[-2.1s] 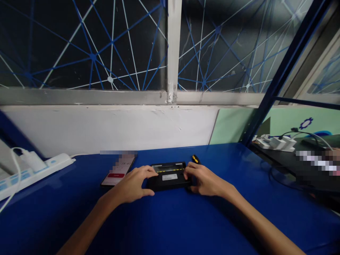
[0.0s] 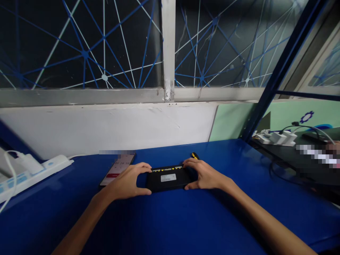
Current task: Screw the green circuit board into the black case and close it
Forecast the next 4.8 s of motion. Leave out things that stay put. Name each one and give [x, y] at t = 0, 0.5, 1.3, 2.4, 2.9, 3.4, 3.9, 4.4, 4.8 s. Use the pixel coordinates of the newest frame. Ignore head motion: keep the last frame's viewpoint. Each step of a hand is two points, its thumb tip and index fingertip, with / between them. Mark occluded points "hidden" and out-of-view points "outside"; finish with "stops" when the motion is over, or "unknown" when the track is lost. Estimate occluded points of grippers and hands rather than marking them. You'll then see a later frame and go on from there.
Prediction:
black and yellow screwdriver: [195, 157] [195, 157] [195, 157] [195, 157] [195, 157] [195, 157] [195, 157] [196, 158] [202, 151]
left hand: [149, 193]/[152, 173] [150, 192]/[153, 171] [149, 190]/[153, 172] [149, 193]/[151, 175] [149, 193]/[151, 175] [149, 192]/[151, 174] [149, 190]/[153, 172] [157, 191]/[161, 166] [167, 193]/[169, 173]
right hand: [186, 191]/[182, 168] [186, 189]/[181, 167] [185, 187]/[181, 167] [187, 191]/[185, 170] [186, 191]/[184, 170] [186, 190]/[182, 169] [186, 188]/[180, 165] [195, 162]/[198, 154] [199, 148]/[198, 147]

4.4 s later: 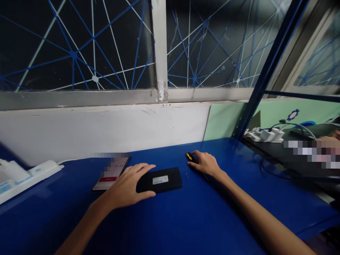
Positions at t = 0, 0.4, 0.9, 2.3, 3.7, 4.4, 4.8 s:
black case with white label: [160, 181] [162, 182] [162, 184] [166, 183] [167, 186] [162, 185] [163, 185]
black and yellow screwdriver: [191, 158] [196, 151] [191, 152] [182, 158] [184, 159] [184, 158] [190, 153]
tiny silver screw: [188, 177] [188, 177] [188, 177] [169, 187] [167, 183] [168, 180] [172, 174]
left hand: [152, 193]/[155, 167] [162, 195]/[164, 174] [160, 197]/[165, 176] [168, 188]/[169, 192] [165, 183]/[168, 186] [168, 190]/[170, 178] [168, 197]/[169, 173]
right hand: [190, 162]/[192, 154] [193, 148]/[193, 147] [190, 150]/[190, 149] [182, 155]/[185, 156] [186, 157]/[188, 156] [186, 157]/[188, 155] [191, 151]/[193, 148]

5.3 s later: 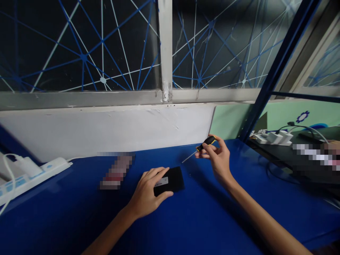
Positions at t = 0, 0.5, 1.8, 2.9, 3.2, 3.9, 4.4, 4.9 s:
right hand: [204, 144]/[209, 135] [203, 144]/[210, 137] [201, 145]/[206, 140] stops

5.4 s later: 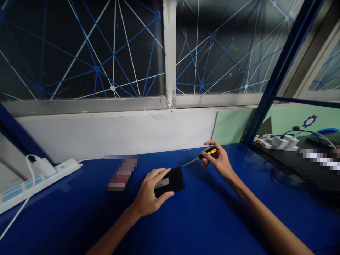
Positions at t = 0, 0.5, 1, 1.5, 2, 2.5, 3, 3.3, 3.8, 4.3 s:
black and yellow screwdriver: [202, 155] [203, 156] [202, 156] [202, 156] [202, 156] [203, 156] [202, 156] [208, 157] [206, 161] [199, 165]
tiny silver screw: [193, 178] [193, 178] [193, 178] [193, 178] [193, 178] [193, 178] [193, 178] [193, 178] [193, 178] [181, 186]
left hand: [171, 191]/[171, 170] [171, 191]/[172, 170] [171, 191]/[172, 170] [171, 191]/[172, 170] [171, 191]/[172, 170] [171, 190]/[171, 169] [171, 191]/[171, 170] [171, 196]/[174, 174] [171, 198]/[175, 176] [176, 192]/[179, 184]
right hand: [202, 152]/[206, 145] [202, 152]/[206, 145] [202, 152]/[205, 146] [202, 152]/[205, 146] [202, 153]/[205, 145] [201, 154]/[205, 145] [200, 153]/[205, 146] [205, 150]/[207, 146] [204, 156]/[204, 151] [197, 156]/[200, 152]

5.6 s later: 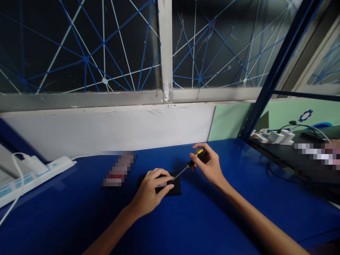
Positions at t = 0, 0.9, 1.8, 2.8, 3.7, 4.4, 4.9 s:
black case with white label: [165, 185] [161, 173] stops
black and yellow screwdriver: [192, 162] [201, 155] [199, 155] stops
tiny silver screw: [173, 181] [177, 172] hidden hidden hidden hidden hidden
left hand: [171, 185]/[175, 181] [168, 181]/[167, 163] stops
right hand: [191, 155]/[193, 149] [200, 146]/[202, 142] [201, 150]/[203, 143] [200, 149]/[202, 141] [198, 150]/[201, 141] stops

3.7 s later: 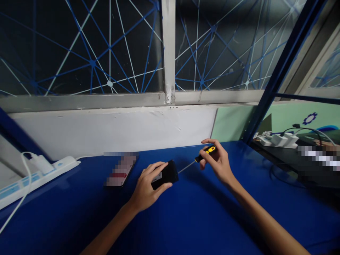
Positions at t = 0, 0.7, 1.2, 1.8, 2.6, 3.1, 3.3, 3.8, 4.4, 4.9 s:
right hand: [200, 152]/[203, 144] [199, 153]/[203, 143] [199, 153]/[203, 144] [199, 152]/[202, 144] [200, 153]/[203, 144] [199, 154]/[202, 144] [199, 153]/[202, 144] [201, 152]/[202, 145] [199, 154]/[202, 145] [196, 157]/[201, 145]

